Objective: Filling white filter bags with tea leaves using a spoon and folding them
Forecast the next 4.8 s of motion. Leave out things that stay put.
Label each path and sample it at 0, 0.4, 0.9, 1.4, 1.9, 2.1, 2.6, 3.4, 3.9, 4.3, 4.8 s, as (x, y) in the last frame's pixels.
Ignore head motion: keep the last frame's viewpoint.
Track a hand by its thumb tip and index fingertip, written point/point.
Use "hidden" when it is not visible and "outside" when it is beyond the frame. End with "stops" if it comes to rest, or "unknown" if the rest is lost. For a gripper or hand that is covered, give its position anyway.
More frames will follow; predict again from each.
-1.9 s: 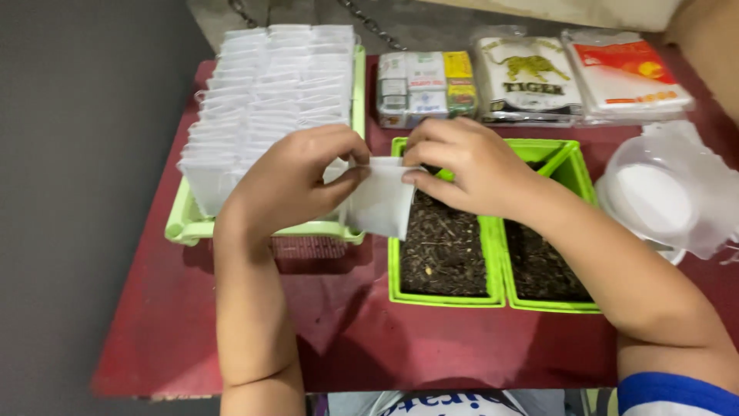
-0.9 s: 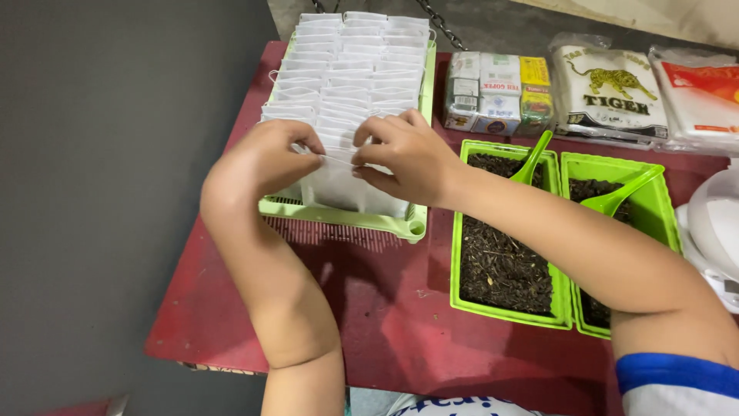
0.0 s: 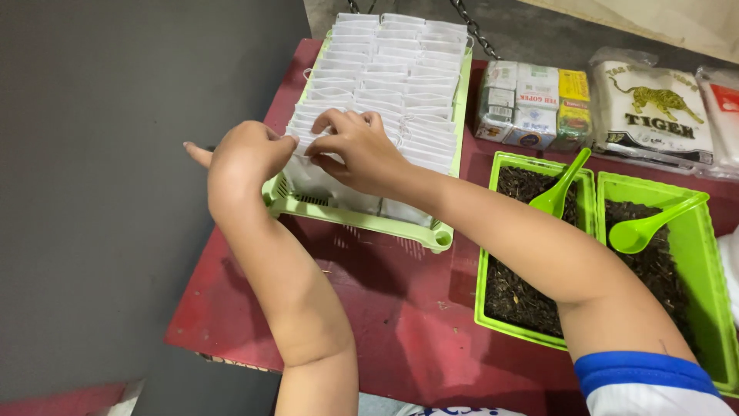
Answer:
left hand: (287, 146)/(279, 148) (291, 140)/(288, 149) (295, 132)/(287, 141) (288, 153)/(282, 160) (284, 150)/(283, 152) (277, 150)/(277, 152) (287, 156)/(280, 145) (269, 160)/(272, 146) (481, 129)/(482, 111) outside outside
right hand: (316, 163)/(319, 158) (322, 166)/(319, 156) (335, 158)/(327, 148) (348, 169)/(345, 156) (328, 166)/(323, 162) (324, 167)/(317, 165) (338, 172)/(325, 157) (506, 159)/(496, 146) (692, 199)/(678, 182) outside outside

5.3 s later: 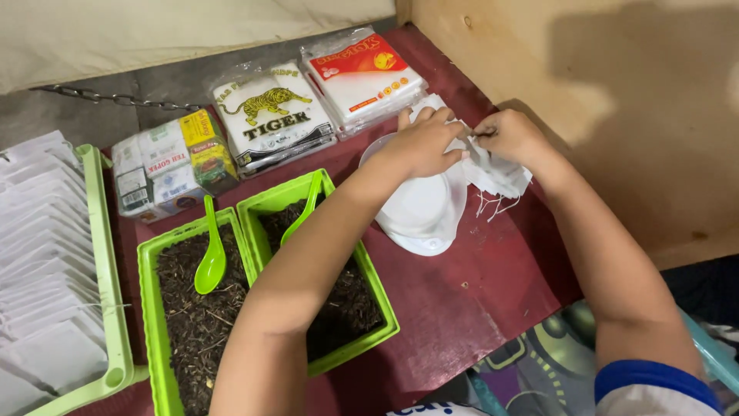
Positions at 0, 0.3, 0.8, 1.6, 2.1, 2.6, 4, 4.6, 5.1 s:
white filter bag: (486, 156) (487, 153) (472, 122) (201, 249) (150, 294) (156, 319) (188, 310) (189, 311) (184, 299)
left hand: (459, 154)/(461, 141) (458, 141)/(468, 130) (463, 117)/(461, 110) (206, 245)/(208, 235) (128, 295)/(125, 243) (131, 320)/(122, 327) (160, 320)/(159, 324) (176, 319)/(159, 321) (155, 311)/(154, 308)
right hand: (476, 143)/(473, 135) (480, 133)/(472, 125) (475, 107)/(482, 89) (238, 234)/(219, 236) (202, 271)/(186, 273) (189, 309)/(179, 313) (218, 319)/(204, 306) (207, 326)/(199, 312) (202, 294)/(205, 290)

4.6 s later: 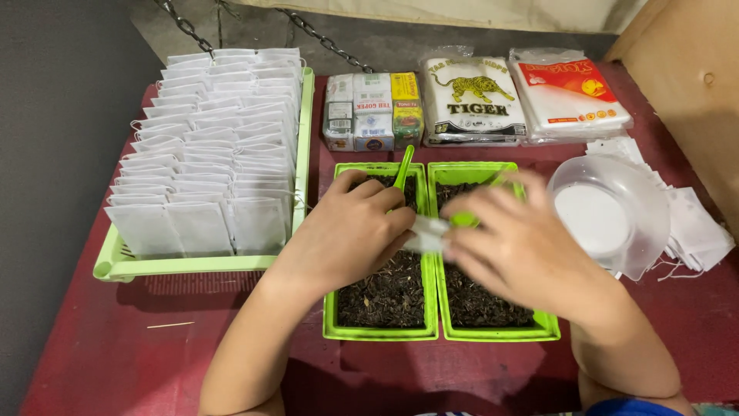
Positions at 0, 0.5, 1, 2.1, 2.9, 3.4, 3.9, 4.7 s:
white filter bag: (425, 235) (421, 223) (430, 232) (434, 218) (431, 224) (434, 245) (446, 251) (445, 245)
left hand: (411, 237)/(396, 232) (400, 222)/(398, 220) (415, 234)/(412, 223) (413, 225)/(421, 213) (406, 232)/(424, 219) (420, 250)/(419, 240) (446, 291)/(429, 252) (451, 259)/(438, 242)
right hand: (446, 253)/(443, 238) (440, 225)/(440, 223) (427, 240)/(436, 222) (444, 231)/(459, 231) (441, 236)/(444, 235) (437, 253)/(452, 247) (463, 247)/(460, 246) (458, 254)/(471, 253)

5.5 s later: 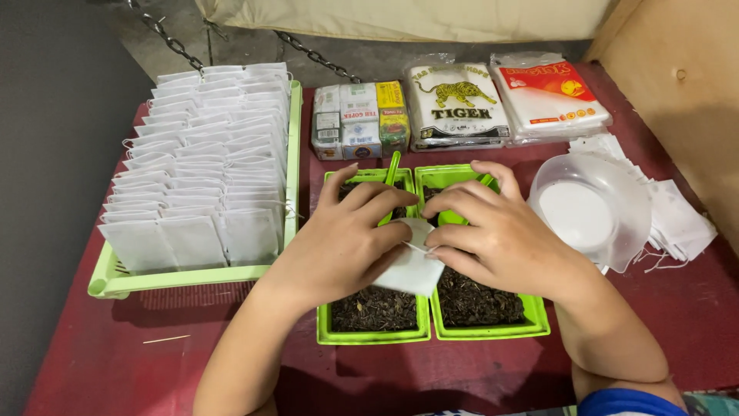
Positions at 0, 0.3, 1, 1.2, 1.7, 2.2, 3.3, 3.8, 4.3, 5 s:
white filter bag: (413, 261) (412, 259) (409, 239) (412, 240) (403, 235) (405, 238) (403, 216) (401, 220) (413, 213) (408, 208)
left hand: (406, 246)/(399, 238) (401, 246)/(395, 239) (395, 254)/(394, 241) (406, 254)/(391, 241) (397, 244)/(400, 236) (412, 256)/(411, 239) (399, 249)/(405, 156) (409, 247)/(419, 189) (371, 242)/(392, 198) (377, 220)/(369, 210)
right hand: (426, 254)/(434, 245) (427, 247)/(434, 242) (422, 240)/(428, 238) (424, 243)/(436, 242) (427, 240)/(426, 237) (417, 259)/(429, 242) (425, 225)/(420, 220) (421, 235)/(425, 234) (445, 217)/(451, 213) (438, 220)/(463, 218)

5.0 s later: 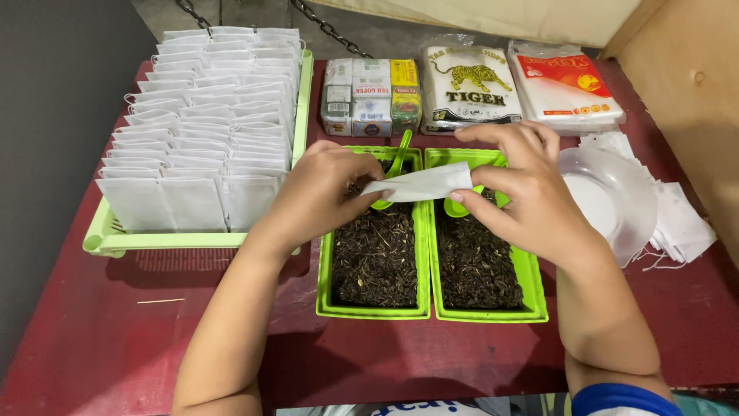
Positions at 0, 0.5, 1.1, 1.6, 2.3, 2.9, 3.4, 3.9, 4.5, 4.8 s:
white filter bag: (420, 184) (429, 174) (430, 205) (423, 196) (354, 150) (346, 159) (325, 156) (334, 161) (345, 170) (355, 176)
green plastic spoon: (395, 168) (395, 168) (395, 168) (395, 168) (395, 168) (375, 188) (372, 188) (361, 152) (380, 175) (391, 187)
left hand: (387, 195)/(380, 184) (396, 189)/(389, 123) (451, 243)/(428, 144) (438, 221)/(427, 141) (386, 156)/(333, 94) (376, 163)/(327, 106) (353, 156)/(311, 99) (357, 160)/(321, 118) (371, 172)/(338, 125) (375, 177)/(348, 131)
right hand: (452, 197)/(476, 199) (463, 181)/(482, 192) (434, 198)/(438, 201) (431, 215)/(425, 196) (429, 191)/(430, 172) (396, 158)/(391, 139) (392, 180)/(381, 169) (385, 155)/(382, 147) (411, 171)/(403, 167) (425, 181)/(413, 176)

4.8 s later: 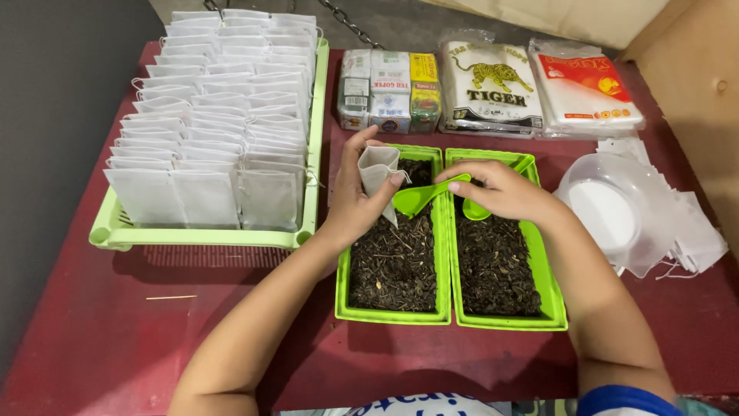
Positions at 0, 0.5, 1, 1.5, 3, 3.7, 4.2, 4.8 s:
white filter bag: (380, 176) (388, 186) (395, 186) (396, 192) (391, 187) stops
green plastic spoon: (427, 193) (454, 163) (466, 146) (442, 149) (436, 196) (466, 143) (438, 143) (434, 191)
left hand: (401, 177)/(375, 129) (413, 193)/(391, 133) (419, 198)/(401, 140) (420, 199)/(406, 143) (417, 201)/(396, 138) stops
right hand: (450, 183)/(436, 177) (487, 150)/(473, 146) (510, 148)/(500, 140) (475, 194)/(469, 182) (460, 187)/(447, 184) (514, 145)/(506, 136) (483, 188)/(475, 173) (459, 196)/(446, 195)

